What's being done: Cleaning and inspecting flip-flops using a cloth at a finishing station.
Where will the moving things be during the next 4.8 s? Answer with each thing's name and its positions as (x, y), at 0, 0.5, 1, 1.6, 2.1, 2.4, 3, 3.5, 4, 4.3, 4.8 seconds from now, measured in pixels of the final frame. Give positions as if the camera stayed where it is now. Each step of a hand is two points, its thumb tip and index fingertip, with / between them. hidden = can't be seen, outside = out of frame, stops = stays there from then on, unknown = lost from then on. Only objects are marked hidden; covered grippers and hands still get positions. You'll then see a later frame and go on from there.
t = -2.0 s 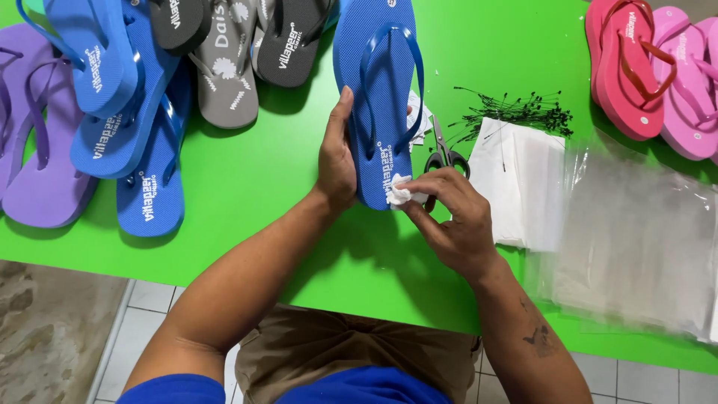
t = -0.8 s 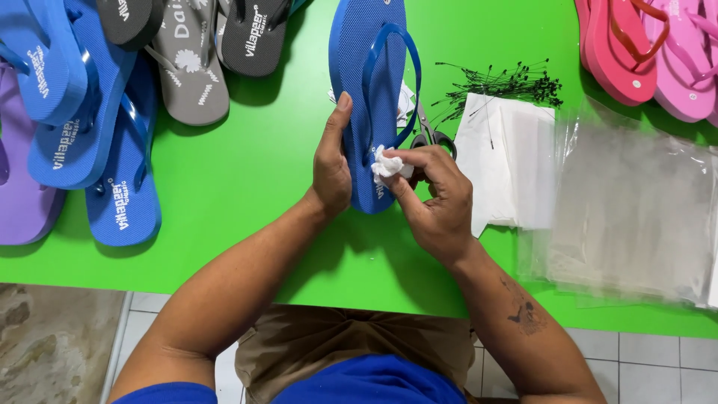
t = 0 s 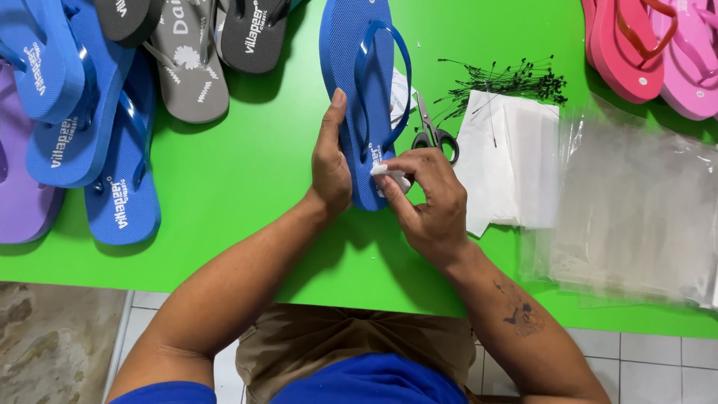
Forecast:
blue flip-flop: (361, 92) (356, 89) (344, 88) (382, 101) (386, 103) (409, 110) (408, 110) (425, 135) (418, 145) (410, 156) (406, 164)
crumpled white cloth: (390, 176) (379, 189) (392, 176) (417, 159) (400, 173) (434, 149) (442, 154) (447, 132) (493, 121) (485, 120) (486, 119)
left hand: (344, 104)/(371, 81) (341, 98)/(366, 76) (322, 88)/(359, 70) (361, 114)/(393, 91) (365, 118)/(387, 94) (386, 133)/(407, 102) (382, 135)/(414, 114) (395, 117)/(446, 155) (432, 156)/(424, 141) (428, 153)/(425, 145) (421, 154)/(417, 153)
right hand: (384, 173)/(385, 164) (370, 186)/(369, 177) (386, 171)/(389, 163) (415, 155)/(418, 146) (395, 169)/(396, 157) (439, 143)/(446, 134) (446, 149)/(453, 143) (456, 129)/(462, 120) (503, 117)/(506, 112) (478, 120)/(492, 106) (484, 114)/(497, 105)

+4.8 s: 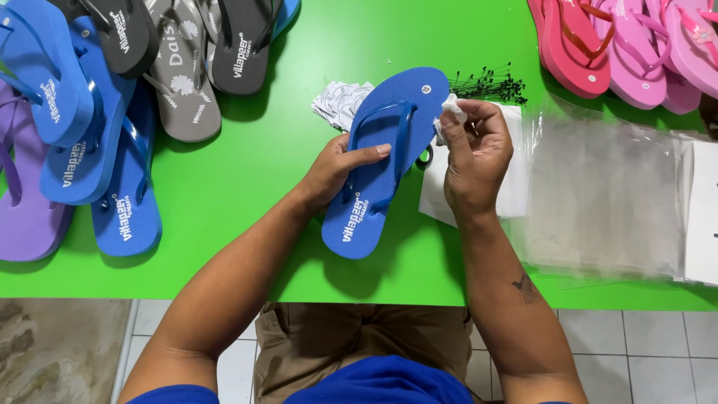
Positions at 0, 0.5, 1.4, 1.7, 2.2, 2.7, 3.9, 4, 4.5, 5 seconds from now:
blue flip-flop: (381, 160) (348, 116) (383, 147) (386, 164) (378, 173) (379, 182) (312, 111) (310, 111) (326, 99) (340, 99)
crumpled white cloth: (449, 116) (384, 158) (440, 129) (468, 116) (482, 114) (445, 126) (337, 212) (336, 214) (402, 155) (384, 158)
left hand: (394, 150)/(391, 151) (351, 97)/(349, 106) (392, 131)/(393, 135) (397, 162)/(408, 157) (381, 131)/(396, 185) (406, 145)/(397, 143) (315, 82)/(329, 89) (302, 78)/(322, 95) (310, 101)/(357, 84) (316, 84)/(345, 83)
right hand: (445, 112)/(457, 103) (378, 156)/(383, 147) (444, 123)/(451, 119) (471, 108)/(477, 100) (489, 102)/(491, 95) (445, 116)/(444, 108) (341, 217)/(333, 206) (342, 218)/(332, 207) (400, 158)/(406, 145) (383, 157)/(381, 144)

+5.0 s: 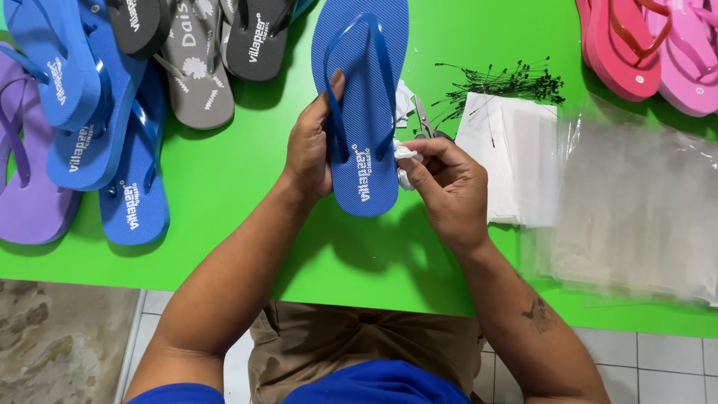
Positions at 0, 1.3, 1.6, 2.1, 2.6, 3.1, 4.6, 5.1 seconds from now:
blue flip-flop: (361, 95) (311, 71) (341, 88) (397, 92) (441, 82) (410, 87) (375, 131) (363, 149)
crumpled white cloth: (405, 163) (380, 200) (437, 169) (429, 179) (439, 172) (428, 177) (406, 198) (393, 205)
left hand: (337, 78)/(367, 77) (279, 63)/(310, 56) (304, 76)/(318, 51) (348, 87)/(348, 83) (403, 123)/(384, 90) (387, 107)/(357, 66) (366, 89)/(377, 101) (344, 89)/(349, 67)
right hand: (404, 161)/(403, 147) (382, 197)/(384, 188) (448, 162)/(436, 146) (395, 164)/(407, 178) (410, 151)/(419, 170) (392, 158)/(398, 170) (373, 191)/(392, 197) (360, 212)/(380, 197)

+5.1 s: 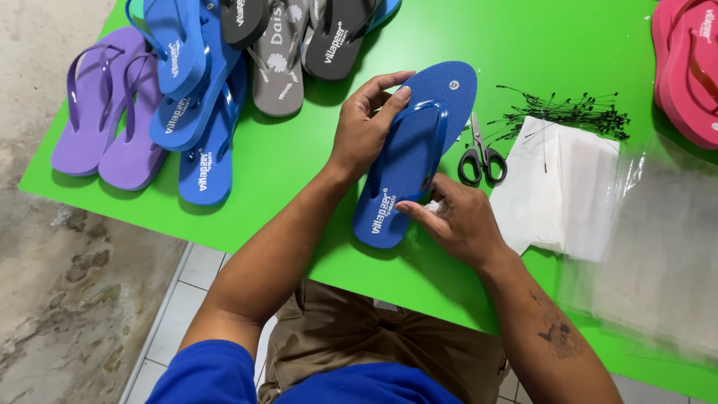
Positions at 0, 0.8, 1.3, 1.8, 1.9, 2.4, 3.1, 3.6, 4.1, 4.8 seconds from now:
blue flip-flop: (413, 151) (325, 163) stops
crumpled white cloth: (433, 208) (433, 207) (430, 206) (429, 207) (429, 207) (430, 208) (430, 208) (429, 209) (432, 205) (515, 190)
blue flip-flop: (175, 34) (180, 34) (183, 29) (228, 29) (236, 31) (83, 22) (142, 45) stops
blue flip-flop: (206, 81) (206, 81) (206, 81) (206, 81) (206, 81) (206, 81) (206, 81) (177, 63) (158, 65) (472, 156)
left hand: (407, 93)/(414, 75) (207, 22)/(157, 7) (218, 64)/(122, 12) (257, 91)/(184, 53) (266, 93)/(192, 54) (86, 37)/(70, 13) (225, 137)/(196, 87) (162, 73)/(187, 86) (182, 141)/(214, 147) (409, 179)/(427, 127)
right hand: (400, 209)/(421, 199) (400, 208)/(413, 194) (398, 210)/(411, 195) (399, 209)/(412, 194) (399, 210)/(412, 195) (399, 211)/(413, 196) (398, 210)/(411, 197) (397, 211)/(412, 196) (401, 202)/(409, 193) (536, 143)/(507, 161)

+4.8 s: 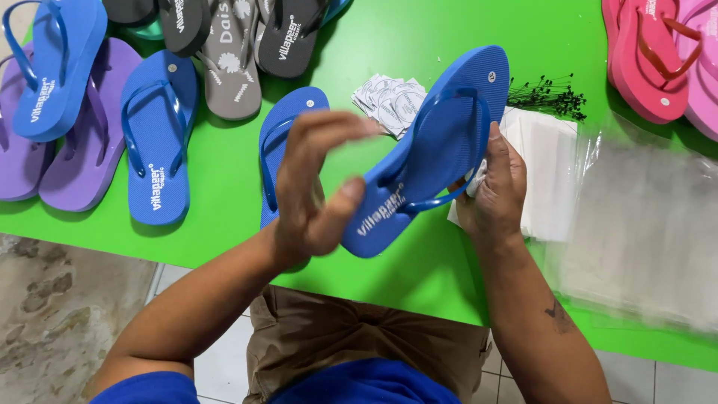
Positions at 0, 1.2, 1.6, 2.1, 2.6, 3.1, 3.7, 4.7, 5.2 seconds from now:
crumpled white cloth: (477, 180) hidden (490, 136) (479, 156) (488, 139) (460, 170) hidden (420, 69) (464, 49)
blue flip-flop: (432, 148) (411, 149) (421, 136) (410, 129) (419, 142) (413, 149) (413, 82) (414, 69) (434, 36)
left hand: (360, 183)/(375, 126) (429, 135)/(433, 112) (434, 134)/(443, 99) (422, 121)/(431, 94) (436, 116)/(452, 99) (433, 115)/(450, 108) (395, 33)/(405, 30) (415, 32)/(421, 9) (431, 48)/outside
right hand: (493, 130)/(466, 151) (467, 129)/(452, 138) (479, 125)/(472, 119) (466, 134)/(451, 134) (492, 127)/(496, 120) (476, 135)/(440, 156) (446, 86)/(459, 112) (432, 69)/(420, 54) (468, 56)/(462, 36)

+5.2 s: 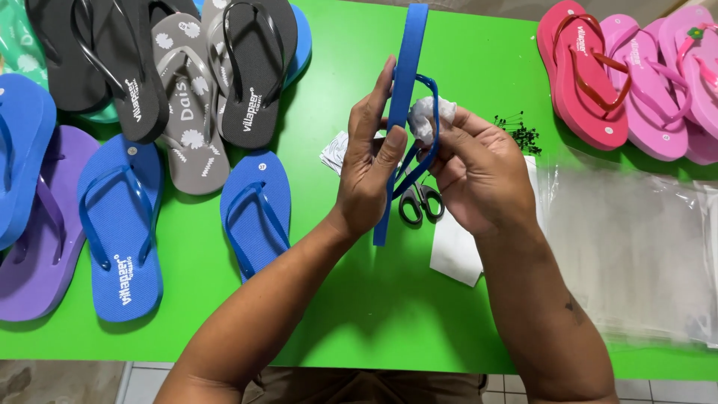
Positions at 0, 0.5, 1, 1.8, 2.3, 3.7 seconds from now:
crumpled white cloth: (430, 118) (420, 146) (397, 165) (383, 194) (388, 219) (457, 107)
blue flip-flop: (401, 123) (390, 126) (377, 121) (372, 120) (387, 126) (419, 192)
left hand: (399, 130)/(387, 72) (371, 102)/(380, 73) (347, 89)/(386, 84) (333, 91)/(384, 89) (355, 94)/(408, 95) (439, 218)/(445, 179)
right hand: (434, 125)/(426, 105) (421, 146)/(406, 141) (405, 170)/(394, 158) (386, 201)/(383, 189) (387, 220)/(384, 217) (460, 100)/(467, 100)

